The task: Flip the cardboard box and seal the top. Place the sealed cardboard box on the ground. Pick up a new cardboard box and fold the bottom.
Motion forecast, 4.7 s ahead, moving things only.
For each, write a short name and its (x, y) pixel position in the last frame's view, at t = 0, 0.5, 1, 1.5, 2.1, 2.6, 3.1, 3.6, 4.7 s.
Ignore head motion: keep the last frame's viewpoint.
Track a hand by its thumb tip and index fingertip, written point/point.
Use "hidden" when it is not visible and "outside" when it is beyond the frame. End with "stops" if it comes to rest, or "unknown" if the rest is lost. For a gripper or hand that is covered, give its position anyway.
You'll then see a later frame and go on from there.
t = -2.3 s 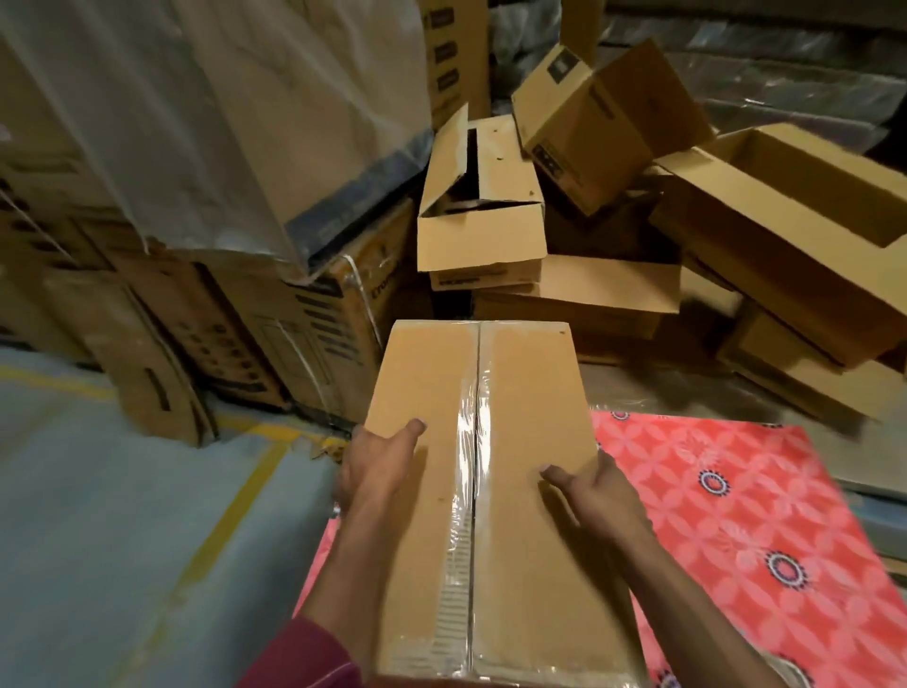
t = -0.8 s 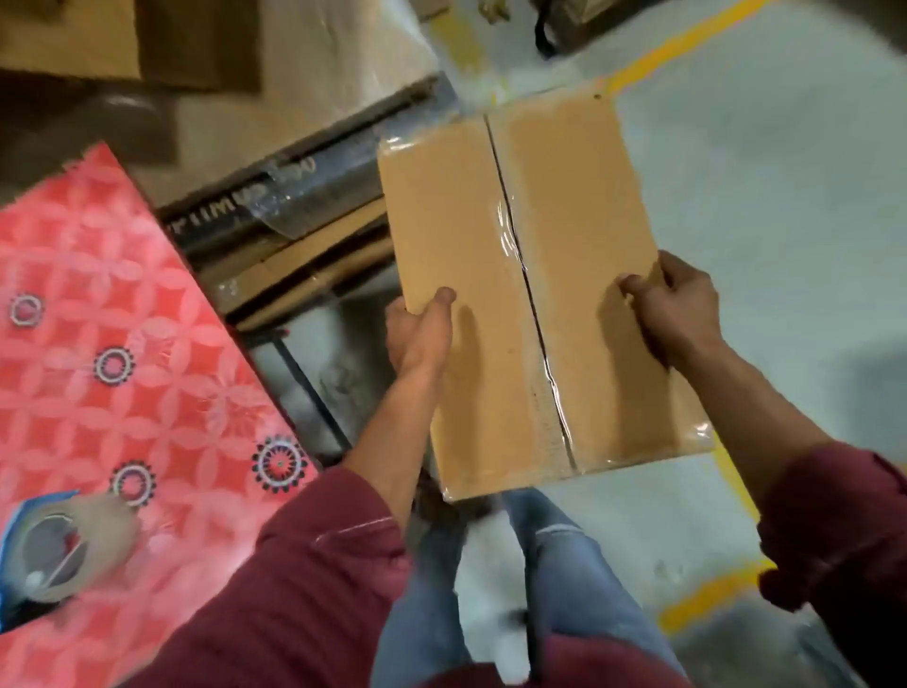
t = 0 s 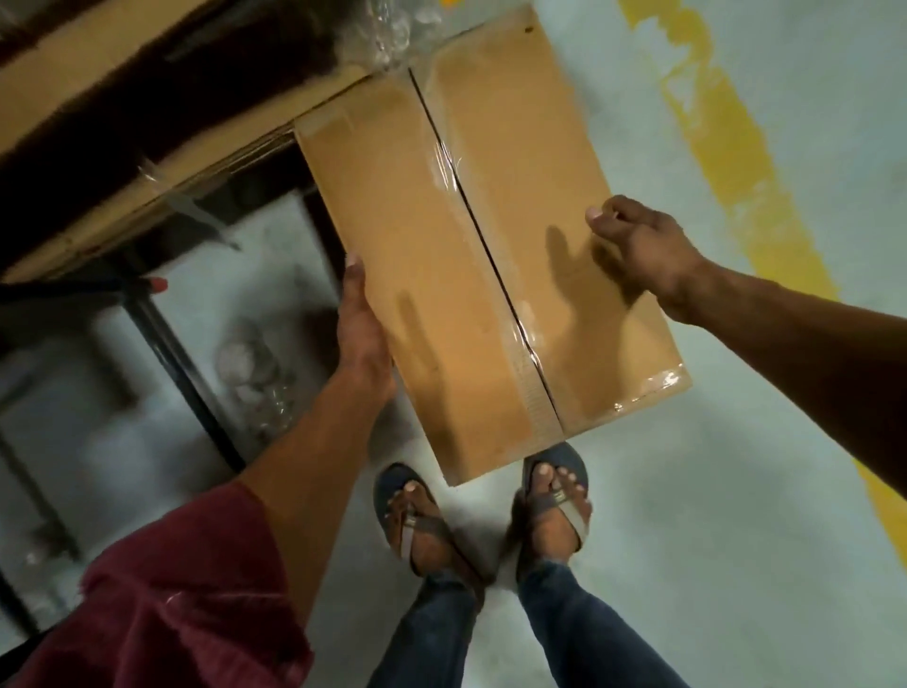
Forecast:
taped cardboard box: (490, 252) (282, 131) stops
left hand: (360, 255)/(393, 275) outside/(145, 5) unknown

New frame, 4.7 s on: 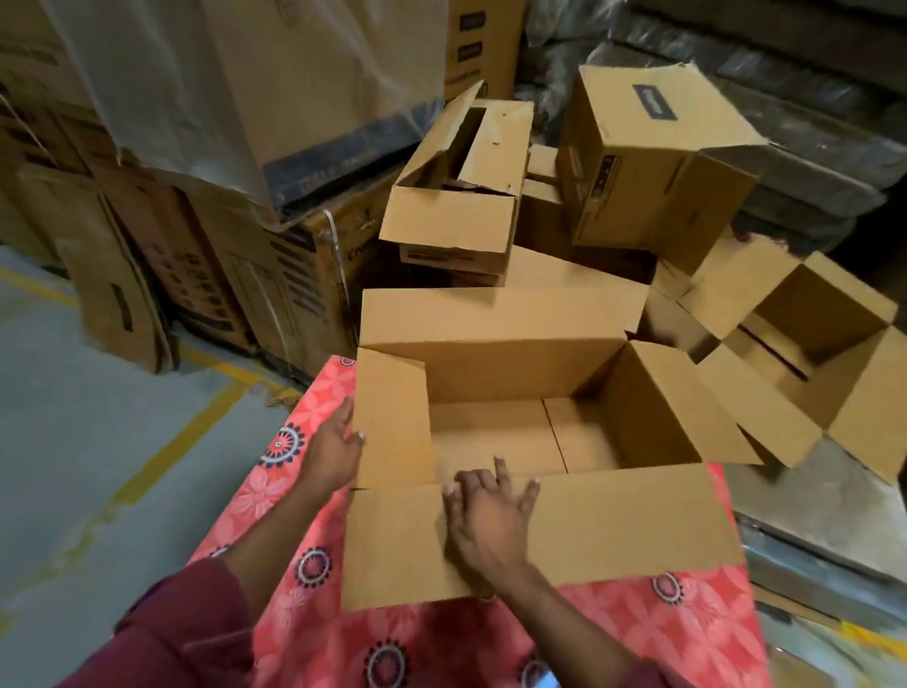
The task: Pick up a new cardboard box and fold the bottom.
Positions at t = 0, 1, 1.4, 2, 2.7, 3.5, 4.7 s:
long Crompton cardboard box: (524, 440) (493, 472) (482, 480) (480, 435) (455, 456) (468, 467) (483, 484)
left hand: (368, 433)/(352, 396) (569, 532)/(540, 519) (517, 668)/(553, 539) (506, 447)/(489, 399) (451, 482)/(456, 446) (336, 454)/(310, 436) (301, 432)/(290, 449)
right hand: (453, 491)/(455, 487) (659, 534)/(685, 510) outside/(633, 529) (646, 458)/(667, 465) (505, 410)/(518, 384) (404, 347)/(419, 335) (369, 481)/(394, 432)

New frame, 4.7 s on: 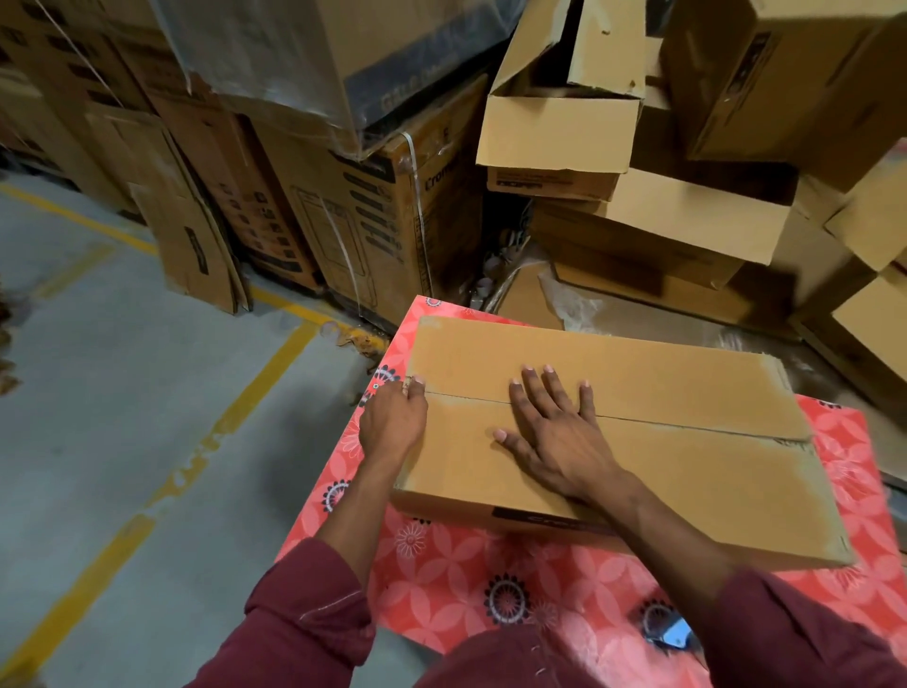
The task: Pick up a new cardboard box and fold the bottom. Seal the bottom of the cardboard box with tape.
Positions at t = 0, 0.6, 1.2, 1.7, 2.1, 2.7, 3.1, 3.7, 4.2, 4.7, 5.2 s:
long Crompton cardboard box: (602, 433) (578, 438) (588, 437) (588, 437) (588, 437) (588, 437) (588, 437) (588, 437) (588, 437) (588, 437) (586, 429)
blue tape dispenser with tape roll: (680, 634) (680, 634) (698, 619) (707, 633) (759, 594) (647, 472) (531, 349) (540, 382) (518, 388) (510, 395) (497, 393)
left hand: (416, 377)/(402, 394) (691, 482)/(689, 466) (656, 620)/(661, 612) (655, 669)/(669, 683) (678, 584)/(730, 621) (568, 469)/(592, 469) (447, 328)/(453, 340) (389, 364)/(398, 367) (391, 382)/(392, 395) (392, 378)/(388, 384) (418, 393)/(393, 364)
right hand: (500, 431)/(515, 378) (744, 562)/(733, 556) (766, 642)/(753, 589) (773, 644)/(777, 615) (863, 627)/(869, 586) (685, 525)/(669, 442) (537, 378)/(534, 322) (540, 409)/(538, 350) (512, 416)/(516, 365) (492, 415)/(480, 355) (477, 413)/(458, 363)

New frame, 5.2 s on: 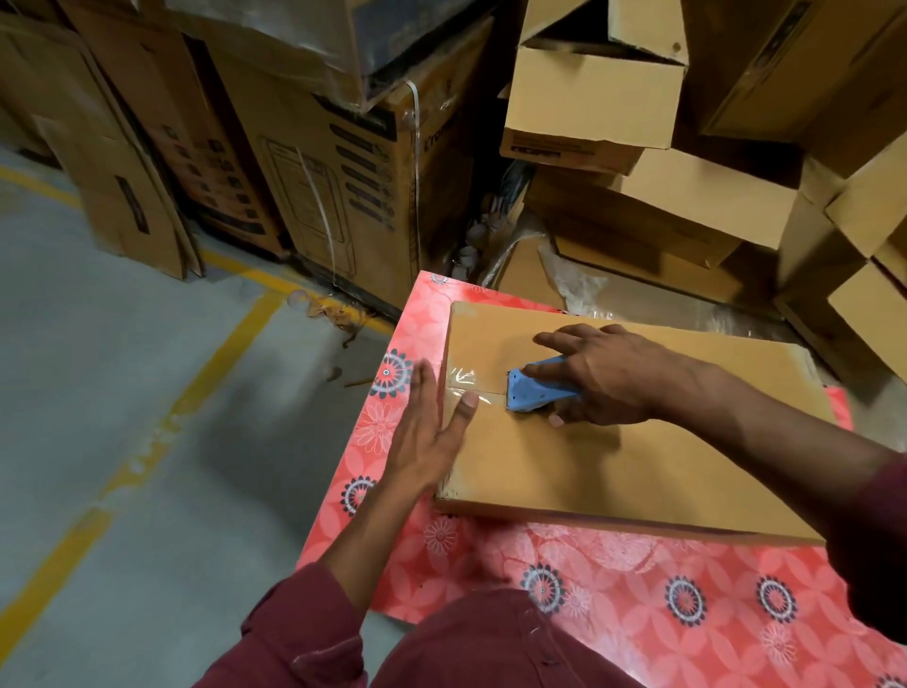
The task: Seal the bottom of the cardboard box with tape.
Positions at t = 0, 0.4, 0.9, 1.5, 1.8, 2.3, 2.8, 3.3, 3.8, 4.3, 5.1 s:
long Crompton cardboard box: (631, 423) (630, 419) (641, 428) (647, 427) (653, 421) (655, 425) (644, 424) (579, 425) (562, 427) stops
blue tape dispenser with tape roll: (546, 389) (538, 395) (591, 403) (616, 398) (621, 397) (724, 407) (739, 406) (633, 409) (644, 417) (733, 431) (738, 431)
left hand: (476, 395)/(428, 357) (540, 464)/(500, 369) (545, 467)/(500, 369) (523, 452)/(472, 373) (580, 452)/(530, 367) (571, 455)/(529, 370) (700, 483)/(650, 393) (470, 464)/(434, 379) (628, 486)/(581, 390) (635, 493)/(584, 396) (751, 520)/(673, 413)
right hand: (543, 417)/(513, 359) (557, 410)/(520, 391) (623, 421)/(567, 385) (643, 445)/(606, 411) (649, 415)/(602, 404) (748, 415)/(691, 412) (755, 422)/(709, 403) (649, 446)/(629, 416) (660, 426)/(639, 410) (776, 446)/(727, 430) (754, 464)/(729, 426)

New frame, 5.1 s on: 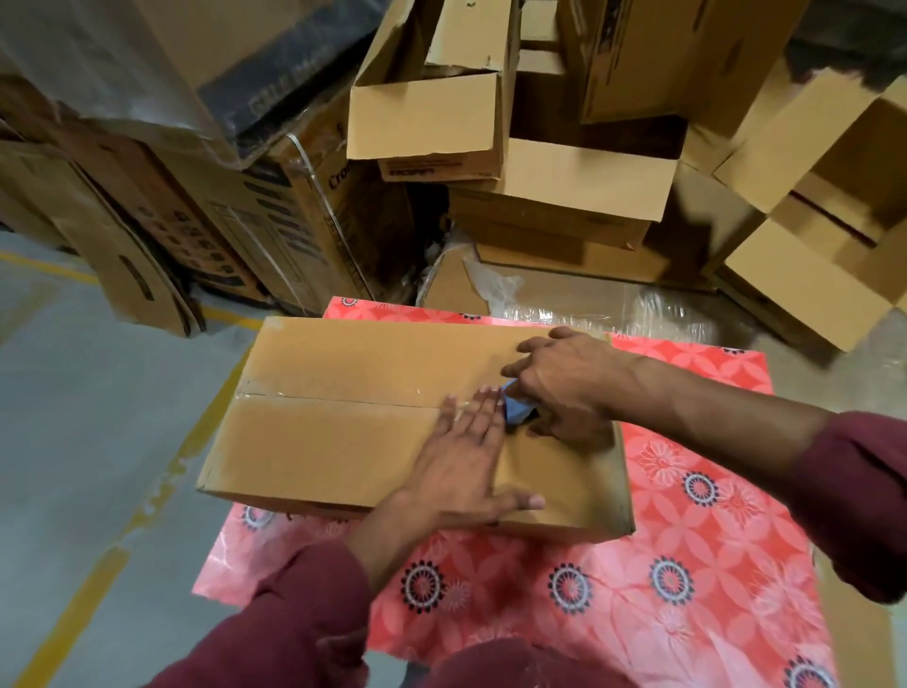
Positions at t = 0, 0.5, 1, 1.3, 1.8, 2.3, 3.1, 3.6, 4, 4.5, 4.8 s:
long Crompton cardboard box: (422, 423) (432, 420) (450, 423) (441, 423) (460, 428) (489, 437) (504, 447) (511, 446) (528, 449) (541, 443) (537, 445)
blue tape dispenser with tape roll: (524, 406) (601, 403) (636, 417) (635, 419) (729, 429) (723, 444) (714, 467) (709, 480) (735, 532) (734, 513) (743, 500)
left hand: (536, 491)/(492, 397) (549, 535)/(503, 402) (645, 514)/(590, 398) (624, 523)/(580, 399) (629, 528)/(584, 405) (692, 523)/(664, 417) (686, 518)/(666, 418) (681, 520)/(661, 420) (709, 539)/(659, 430) (752, 471)/(705, 421) (645, 402)/(618, 365)
right hand: (530, 436)/(527, 403) (611, 399)/(577, 390) (678, 449)/(621, 416) (662, 437)/(611, 420) (779, 453)/(705, 434) (754, 478)/(701, 451) unknown

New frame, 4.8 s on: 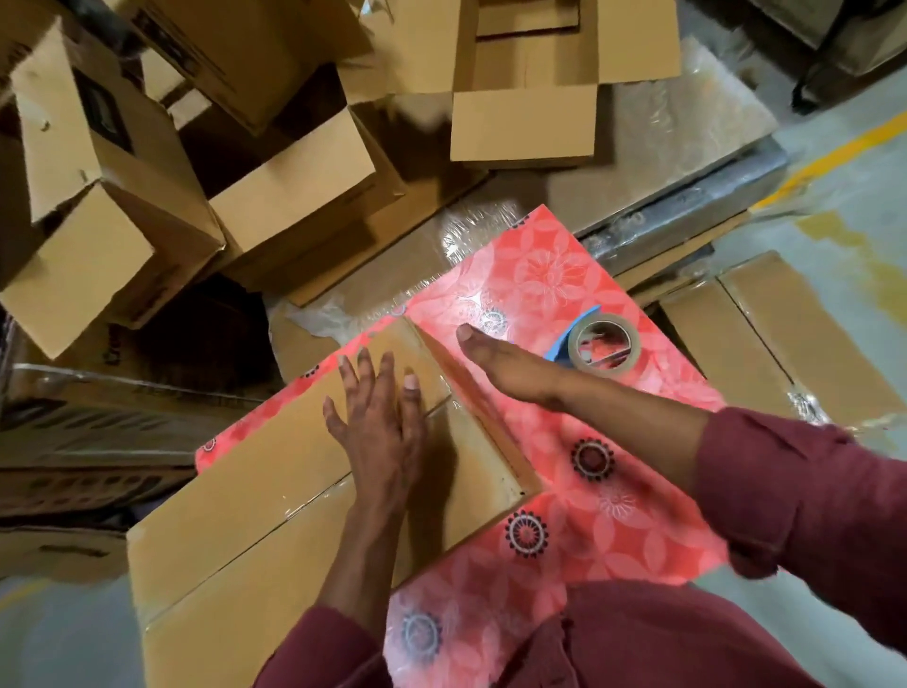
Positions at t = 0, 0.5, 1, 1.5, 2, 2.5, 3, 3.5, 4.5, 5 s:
long Crompton cardboard box: (326, 511) (297, 533) (157, 635) outside outside outside (252, 590) (286, 538) (310, 465) (290, 495)
blue tape dispenser with tape roll: (595, 343) (595, 343) (595, 343) (595, 343) (595, 343) (595, 343) (595, 343) (595, 343) (583, 359) (494, 420)
left hand: (406, 379)/(383, 353) (418, 407)/(391, 370) (162, 580)/(164, 552) outside/(85, 631) (79, 686)/(135, 621) (89, 623)/(100, 585) (393, 619)/(350, 555) (351, 540)/(288, 526) (470, 469)/(428, 429) (381, 491)/(399, 494)
right hand: (454, 346)/(456, 336) (469, 375)/(466, 341) (181, 596)/(172, 584) outside/(125, 673) outside/(150, 663) outside (375, 378)/(377, 340) (416, 467)/(453, 428) (584, 349)/(557, 340) (515, 403)/(479, 386)

